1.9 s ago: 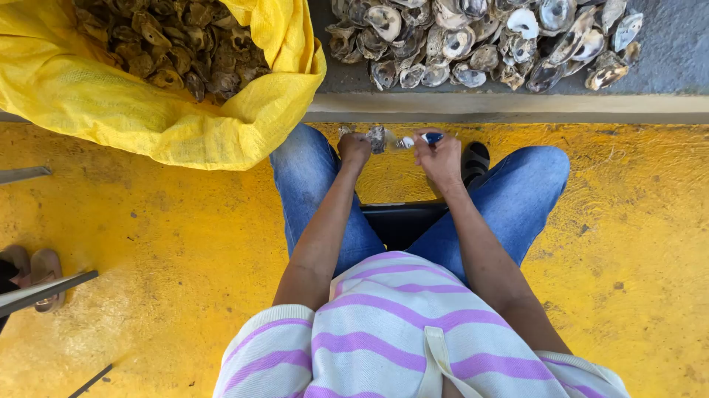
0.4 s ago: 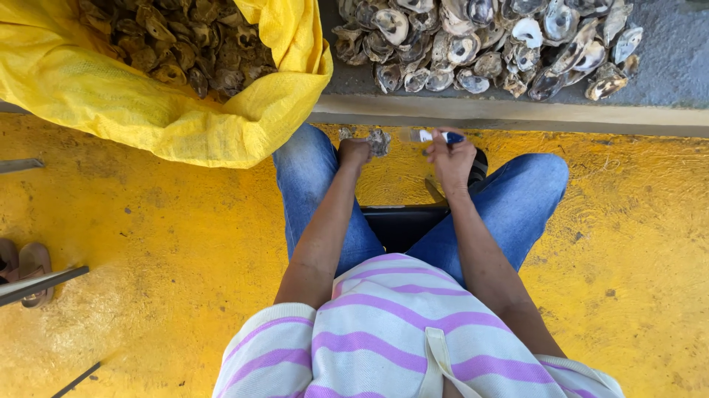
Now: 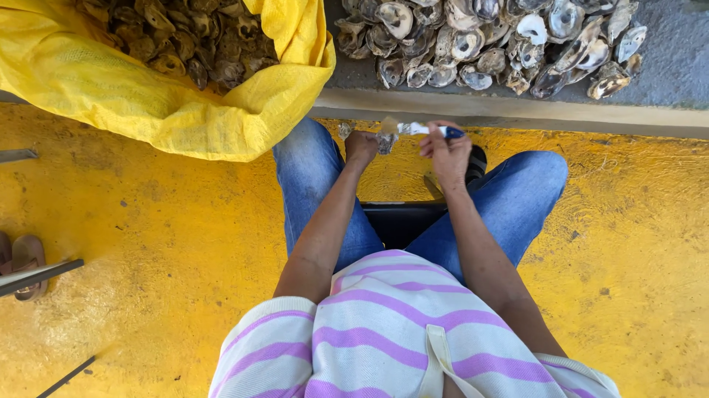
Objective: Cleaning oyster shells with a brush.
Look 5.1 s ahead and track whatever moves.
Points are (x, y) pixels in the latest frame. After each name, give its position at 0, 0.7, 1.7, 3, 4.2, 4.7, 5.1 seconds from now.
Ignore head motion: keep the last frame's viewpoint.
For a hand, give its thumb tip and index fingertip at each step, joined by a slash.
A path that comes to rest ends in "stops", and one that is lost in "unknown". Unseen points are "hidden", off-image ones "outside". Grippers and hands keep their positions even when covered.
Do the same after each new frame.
blue and white paintbrush: (421, 129) (417, 139) (539, 112) (579, 74) (459, 113) (431, 134) (437, 133)
rough grey oyster shell: (384, 143) (380, 142) (509, 99) hidden hidden hidden hidden
left hand: (377, 140)/(377, 141) (375, 141)/(374, 141) (485, 113)/(510, 93) outside (372, 121)/(371, 118) (381, 130)/(374, 128) (383, 137)/(374, 132)
right hand: (431, 126)/(430, 125) (419, 134)/(419, 134) (524, 110)/(528, 99) (592, 56)/(594, 55) (485, 108)/(484, 107) (443, 127)/(446, 128) (442, 128)/(448, 129)

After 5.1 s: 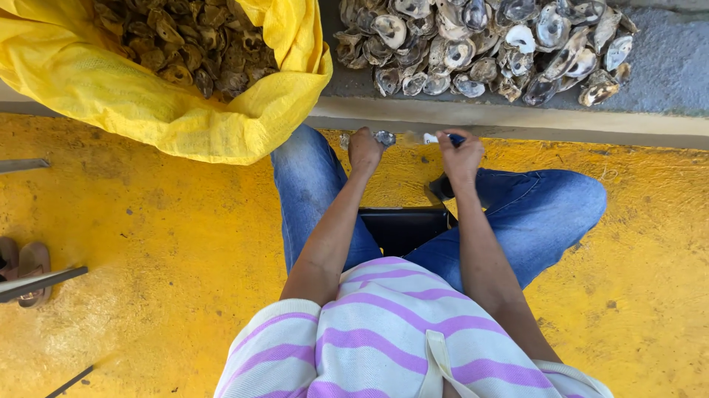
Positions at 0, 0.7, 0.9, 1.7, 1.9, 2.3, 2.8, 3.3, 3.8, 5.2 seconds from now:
grey oval oyster shell: (383, 138) (396, 139) (392, 137) (395, 141) (397, 141) (392, 146) (386, 141) (388, 140) (391, 147) (422, 154)
left hand: (382, 142)/(373, 137) (386, 139)/(383, 140) (386, 138)/(383, 132) (398, 141)/(401, 135) (394, 142)/(400, 130) (387, 150)/(392, 139) (383, 139)/(387, 134) (388, 143)/(390, 133) (391, 148)/(392, 140) (400, 142)/(405, 150)
right hand: (438, 132)/(444, 134) (443, 133)/(446, 136) (439, 133)/(440, 133) (429, 134)/(432, 131) (454, 127)/(455, 127) (436, 134)/(438, 134) (440, 130)/(441, 130) (441, 137)/(444, 137) (435, 138)/(439, 139) (440, 158)/(440, 151)

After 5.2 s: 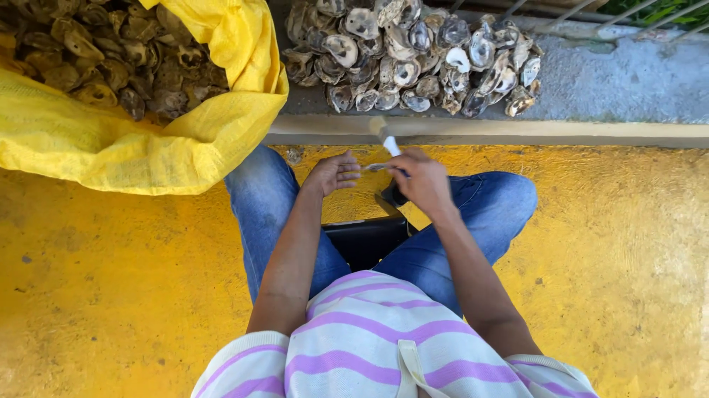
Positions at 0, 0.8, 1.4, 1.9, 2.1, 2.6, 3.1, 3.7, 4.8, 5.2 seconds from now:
blue and white paintbrush: (390, 144) (574, 43) (562, 77) (468, 111) (445, 119) (433, 137) (403, 158) (393, 153) (395, 154) (384, 155)
left hand: (350, 154)/(355, 162) (349, 156)/(349, 153) (165, 111)/(171, 94) (173, 31)/outside (152, 42)/outside (349, 178)/(348, 141) (359, 177)/(352, 146) (356, 177)/(345, 148) (354, 171)/(346, 159) (337, 167)/(340, 166)
right hand: (394, 169)/(393, 162) (553, 58)/(558, 50) (549, 90)/(551, 73) (468, 129)/(470, 120) (447, 135)/(450, 126) (451, 130)/(448, 131) (409, 145)/(406, 153) (398, 145)/(398, 150) stops

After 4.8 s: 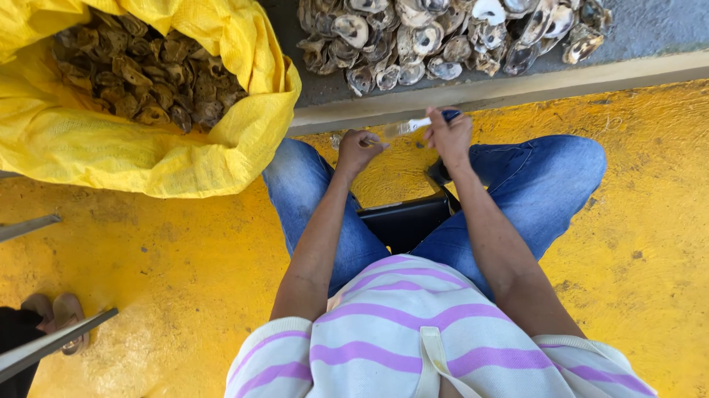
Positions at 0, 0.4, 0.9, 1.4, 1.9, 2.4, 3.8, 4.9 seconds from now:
blue and white paintbrush: (421, 123) (408, 125) (415, 126) (404, 130) (404, 123) (421, 125) (412, 129) (426, 123)
white and grey oyster shell: (372, 143) (372, 145) (369, 142) (370, 145) (367, 142) (373, 137) (323, 35) hidden
left hand: (385, 147)/(375, 135) (369, 145)/(373, 144) (369, 145)/(372, 145) (369, 147)/(376, 142) (366, 141)/(371, 135) (369, 142)/(374, 139) (326, 57)/(330, 30) (353, 127)/(353, 123)
right hand: (428, 111)/(427, 119) (423, 112)/(421, 120) (413, 119)/(417, 123) (412, 120)/(413, 123) (415, 115)/(415, 117) (416, 116)/(424, 118) (407, 120)/(413, 124) (430, 115)/(435, 114)

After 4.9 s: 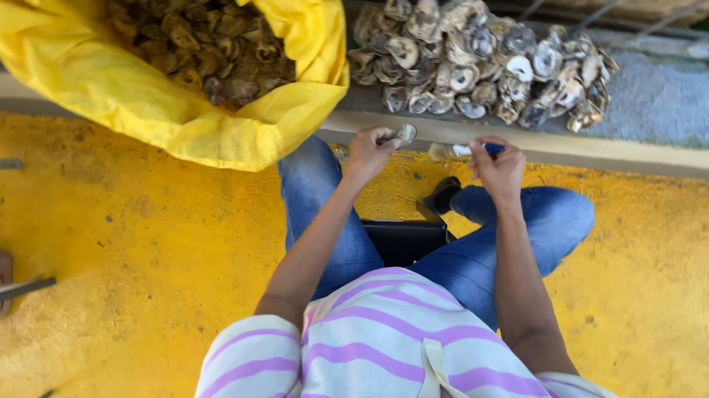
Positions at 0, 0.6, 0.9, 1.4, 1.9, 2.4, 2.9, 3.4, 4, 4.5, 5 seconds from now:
blue and white paintbrush: (465, 150) (440, 150) (439, 154) (442, 150) (432, 160) (432, 167) (430, 159) (428, 158) (428, 155) (426, 156) (432, 157)
small round brownish oyster shell: (404, 135) (384, 159) (386, 160) (393, 162) (406, 168) (402, 169) (388, 164) (384, 163) (383, 162) (381, 163) (390, 160)
left hand: (395, 140)/(394, 137) (392, 156)/(391, 157) (393, 156)/(393, 159) (400, 161)/(398, 159) (415, 166)/(406, 165) (403, 166)/(401, 155) (390, 160)/(388, 159) stops
right hand: (472, 143)/(474, 144) (462, 139)/(457, 146) (457, 142)/(454, 149) (458, 141)/(454, 147) (422, 156)/(422, 161) (418, 167)/(420, 167) (434, 152)/(434, 155) (434, 151)/(435, 153) (434, 150)/(436, 151) (434, 149)/(433, 151) (424, 160)/(429, 154)

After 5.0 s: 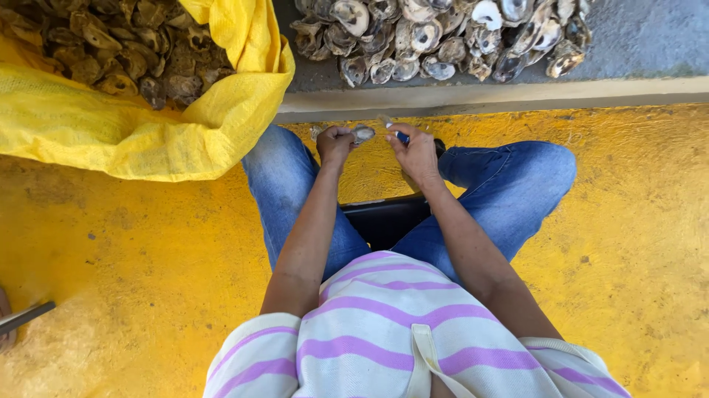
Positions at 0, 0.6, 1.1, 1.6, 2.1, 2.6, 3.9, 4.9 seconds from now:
blue and white paintbrush: (395, 130) (425, 132) (644, 7) outside (533, 52) (413, 109) (423, 119) (407, 123)
small round brownish oyster shell: (361, 134) (400, 134) (613, 9) (610, 7) (594, 10) stops
left hand: (354, 134)/(353, 133) (358, 119)/(368, 121) (368, 123)/(369, 123) (376, 128)/(377, 128) (253, 75)/(253, 58) (133, 24)/(135, 18) (362, 123)/(367, 120) (358, 123)/(362, 122)
right hand: (387, 135)/(392, 127) (417, 130)/(421, 125) (636, 2)/(647, 2) outside (624, 74)/(608, 76) (438, 125)/(436, 110) (447, 110)/(443, 109) (421, 119)/(421, 116)

